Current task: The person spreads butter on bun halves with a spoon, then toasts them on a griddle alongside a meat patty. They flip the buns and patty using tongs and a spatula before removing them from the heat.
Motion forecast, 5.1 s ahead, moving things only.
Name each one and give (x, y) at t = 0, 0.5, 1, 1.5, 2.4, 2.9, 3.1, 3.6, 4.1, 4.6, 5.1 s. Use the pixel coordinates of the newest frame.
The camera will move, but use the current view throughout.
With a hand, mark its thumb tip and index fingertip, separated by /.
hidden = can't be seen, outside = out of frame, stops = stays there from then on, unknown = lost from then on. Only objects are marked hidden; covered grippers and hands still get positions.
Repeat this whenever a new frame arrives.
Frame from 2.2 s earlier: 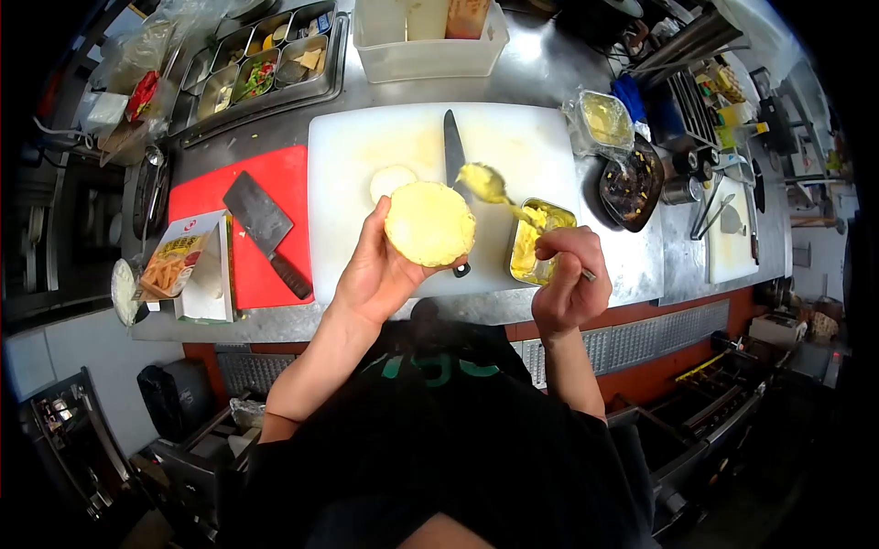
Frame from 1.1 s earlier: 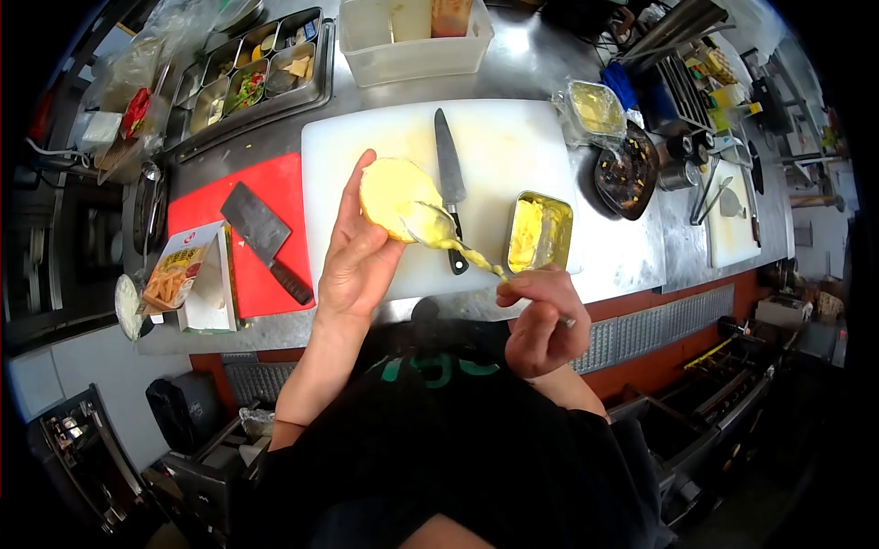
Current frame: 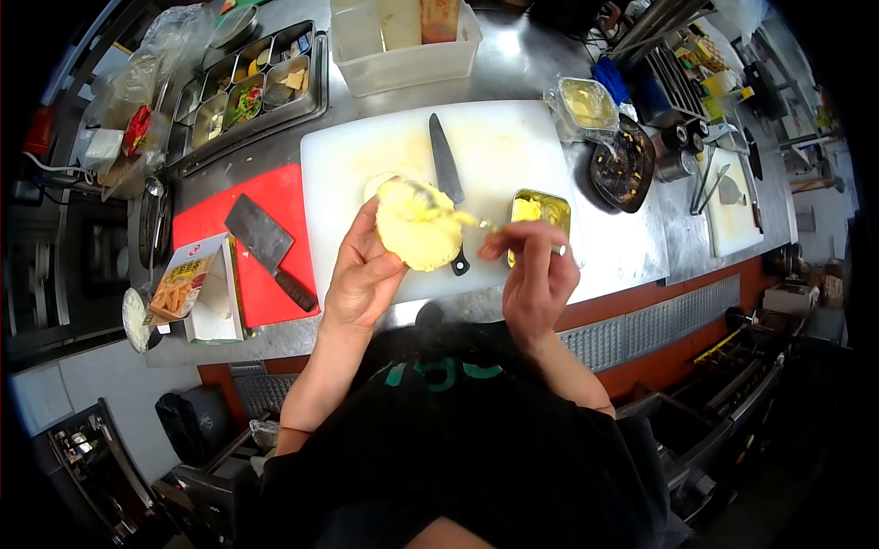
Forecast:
sesame bun top half: (419, 226) (330, 171) (327, 180) stops
bun bottom half: (378, 185) (378, 185) (378, 185) (378, 185) (378, 185) (389, 201) (391, 210) (432, 238) (436, 219) (435, 216) (454, 225)
metal spoon: (470, 220) (578, 241) (552, 228) (539, 241) (570, 264) (554, 264) (546, 260) (510, 250) (493, 239) (486, 252) (505, 231)
left hand: (402, 262)/(390, 185) (313, 179)/(325, 170) (434, 237)/(438, 240) (460, 222)/(496, 246) (395, 188)/(382, 170) (394, 206)/(378, 174) (407, 211)/(390, 195) (389, 208)/(436, 198) (384, 194)/(442, 187) (368, 196)/(434, 179) (407, 195)/(464, 189)
right hand: (538, 240)/(511, 229) (625, 246)/(606, 245) (580, 233)/(568, 231) (568, 231)/(553, 238) (620, 277)/(598, 273) (591, 252)/(570, 262) (588, 254)/(569, 260) (595, 257)/(562, 251) (536, 280)/(518, 260) (537, 304)/(519, 282) (539, 290)/(529, 261)

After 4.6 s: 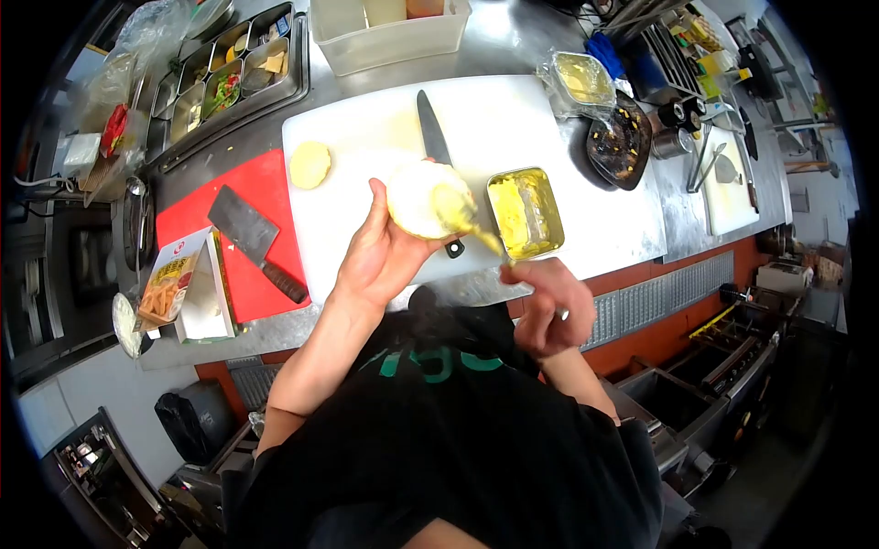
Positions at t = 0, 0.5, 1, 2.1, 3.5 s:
bun bottom half: (429, 199) (450, 208) (454, 210) (476, 257) (451, 231)
metal spoon: (488, 239) (509, 216) (500, 230) (543, 241) (546, 237)
left hand: (356, 180)/(426, 159) (397, 178)/(459, 169) (399, 180)/(457, 171) (452, 231)/(483, 241) (412, 200)/(463, 199)
right hand: (545, 295)/(524, 270) (548, 280)/(534, 248) (554, 285)/(534, 260) (582, 221)/(560, 234) (630, 237)/(600, 237)

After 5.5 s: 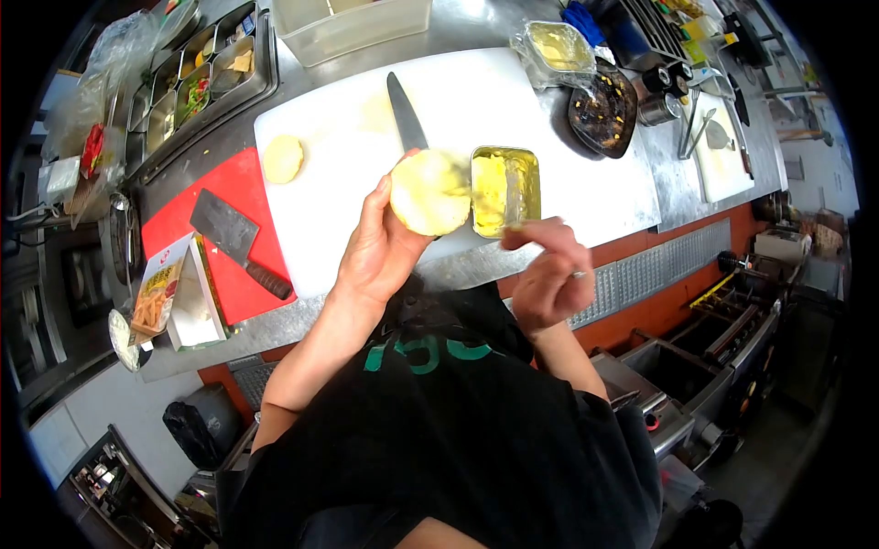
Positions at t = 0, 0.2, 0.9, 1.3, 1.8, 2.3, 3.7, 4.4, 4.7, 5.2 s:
bun bottom half: (430, 192) (420, 197) (399, 180) (413, 186) (422, 193) (403, 185) (386, 188) (388, 192) stops
metal spoon: (486, 211) (489, 197) (502, 223) (494, 212) (500, 190) (533, 195) (508, 239) (502, 240) (519, 234) (509, 237)
left hand: (372, 177)/(416, 155) (365, 171)/(404, 152) (345, 166)/(384, 139) (351, 173)/(395, 144) (362, 177)/(401, 149) (341, 168)/(388, 141) (324, 175)/(370, 142) (319, 181)/(370, 143) (324, 177)/(373, 143) (332, 179)/(378, 146)
right hand: (569, 256)/(543, 227) (561, 239)/(534, 215) (587, 270)/(551, 242) (591, 247)/(556, 224) (595, 194)/(554, 198) (624, 200)/(588, 198) (569, 328)/(558, 271) (557, 326)/(546, 264) (584, 323)/(567, 263) (573, 318)/(560, 264)

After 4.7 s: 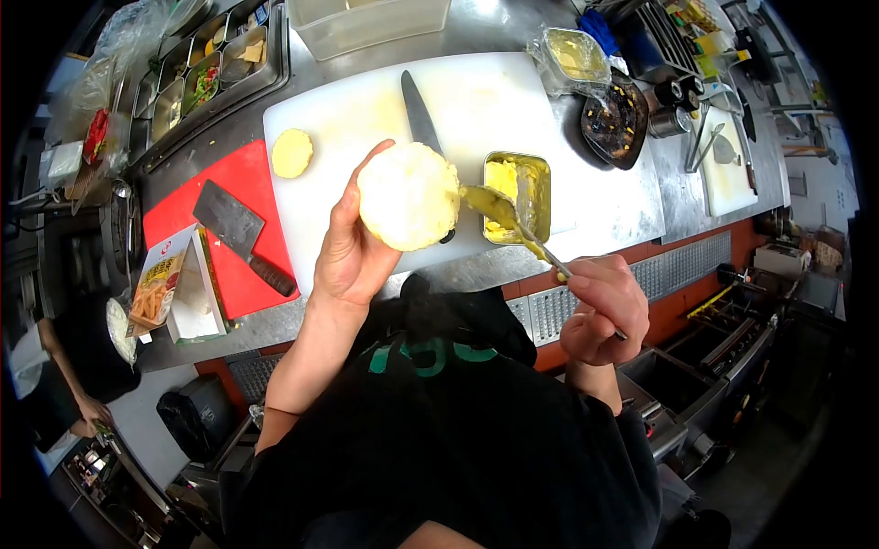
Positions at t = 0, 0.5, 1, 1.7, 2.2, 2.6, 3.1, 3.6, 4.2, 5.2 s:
sesame bun top half: (291, 152) (291, 152) (291, 152) (291, 152) (296, 175) (675, 349) (675, 299) (604, 270) (541, 327) (557, 338)
bun bottom half: (408, 196) (410, 198) (412, 200) (323, 270) (320, 309) (540, 335) (641, 322) (597, 278) (545, 322) (562, 333)
metal spoon: (536, 246) (526, 249) (539, 245) hidden hidden hidden (549, 230) stops
white paper towel: hidden hidden hidden hidden hidden hidden hidden hidden outside (720, 252)
left hand: (341, 178)/(390, 144) (349, 180)/(394, 148) (350, 175)/(398, 148) (274, 270)/(303, 246) (295, 282)/(344, 272) (588, 261)/(581, 245) (655, 254)/(680, 275) (594, 251)/(620, 237) (512, 355)/(545, 287) (544, 371)/(563, 309)
right hand: (599, 340)/(584, 279) (589, 334)/(577, 279) (627, 315)/(599, 273) (369, 211)/(343, 117) (320, 200)/(294, 155) (688, 348)/(682, 322) (708, 309)/(703, 277) (763, 229)/(745, 221) (696, 36)/(690, 32) (721, 265)/(712, 254)

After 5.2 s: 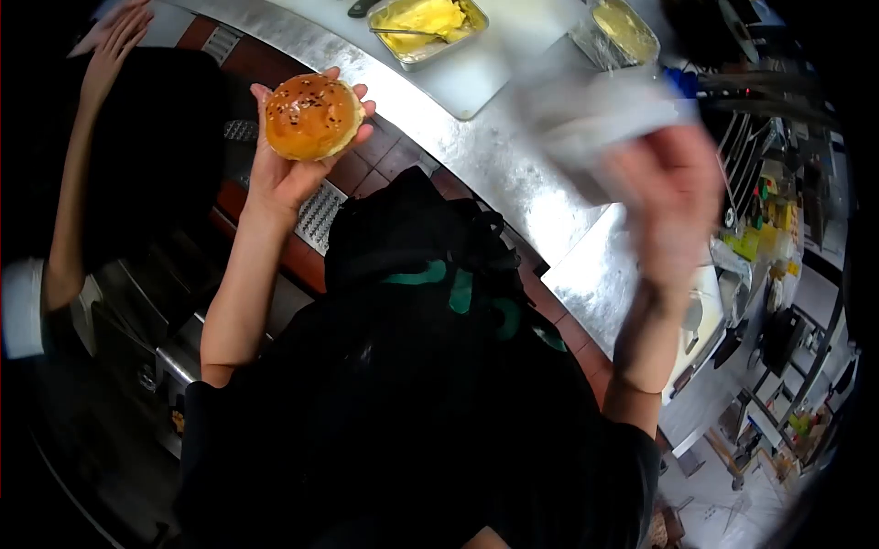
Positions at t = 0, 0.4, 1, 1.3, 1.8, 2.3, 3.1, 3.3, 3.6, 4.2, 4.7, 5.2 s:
sesame bun top half: (310, 115) (342, 77) (610, 314) (562, 484) (542, 514) outside (450, 541) stops
bun bottom half: (325, 130) (356, 94) (589, 310) (552, 450) (546, 492) (509, 534) (470, 541) stops
white paper towel: (597, 117) (342, 301) (508, 514) (523, 528) (535, 539) outside outside outside (481, 541) (507, 498) (534, 499) outside
metal tongs: (673, 270) (673, 270) (673, 270) (673, 270) (673, 270) (673, 270) (673, 270) (673, 270) (673, 270) (673, 270) (599, 444) (520, 542)
left hand: (254, 93)/(341, 74) (285, 43)/(373, 39) (654, 290)/(637, 334) (593, 468)/(562, 475) (555, 517)/(537, 511) outside/(500, 546) outside outside (486, 537)/(484, 536) (506, 496)/(509, 495) (535, 500)/(535, 497) outside
right hand: (587, 147)/(578, 115) (408, 331)/(357, 342) (594, 431)/(601, 430) (544, 516)/(563, 523) (541, 532)/(548, 539) outside outside outside (538, 526)/(529, 534) (701, 373)/(699, 370) (648, 276)/(657, 260) (541, 539)/(538, 542)

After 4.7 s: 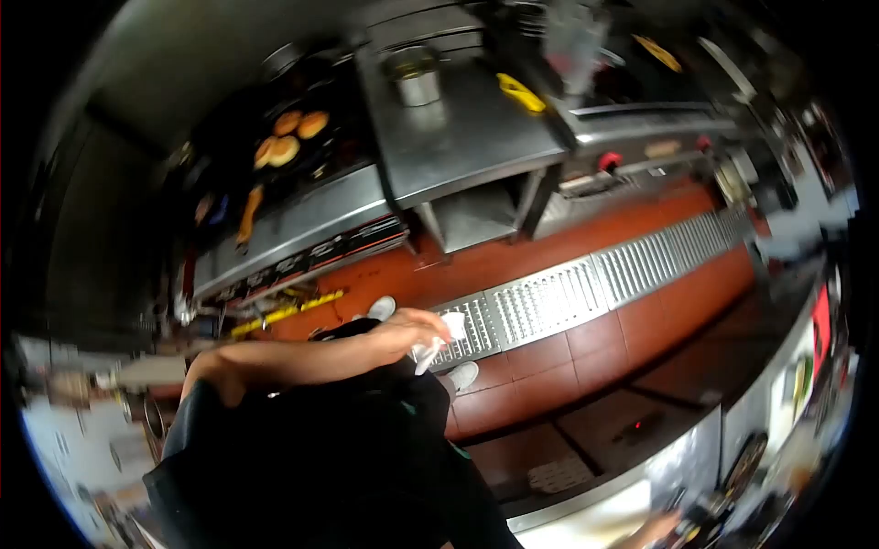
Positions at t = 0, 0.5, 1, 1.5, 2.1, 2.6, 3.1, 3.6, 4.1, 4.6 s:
white paper towel: (439, 338) (318, 263) (259, 257) (231, 254) (227, 295) (224, 293) (221, 276) (209, 227) (235, 157) (236, 158)
metal tongs: (598, 468) (427, 267) (279, 150) (312, 144) (283, 126) (323, 122) (348, 100) (315, 99) (355, 103) (386, 127)
bun bottom half: (264, 152) (264, 152) (264, 152) (264, 152) (266, 149) (278, 132) (310, 109) (289, 111) stops
sesame bun top half: (287, 122) (287, 122) (287, 122) (287, 122) (287, 122) (287, 122) (287, 122) (287, 122) (277, 145) (278, 146)
left hand: (435, 338)/(444, 340) (327, 219)/(355, 248) (247, 161)/(256, 166) (226, 241)/(234, 247) (220, 271)/(229, 274) (218, 268)/(227, 271) (217, 250)/(226, 254) (209, 214)/(208, 211) (261, 143)/(269, 131) (268, 147)/(266, 131)
right hand: (669, 508)/(682, 511) (409, 325)/(400, 311) (259, 184)/(280, 157) (324, 143)/(301, 120) (288, 122)/(275, 109) (310, 109)/(318, 120) (335, 100)/(346, 88) (303, 103)/(315, 89) (343, 108)/(357, 89) (371, 136)/(392, 117)

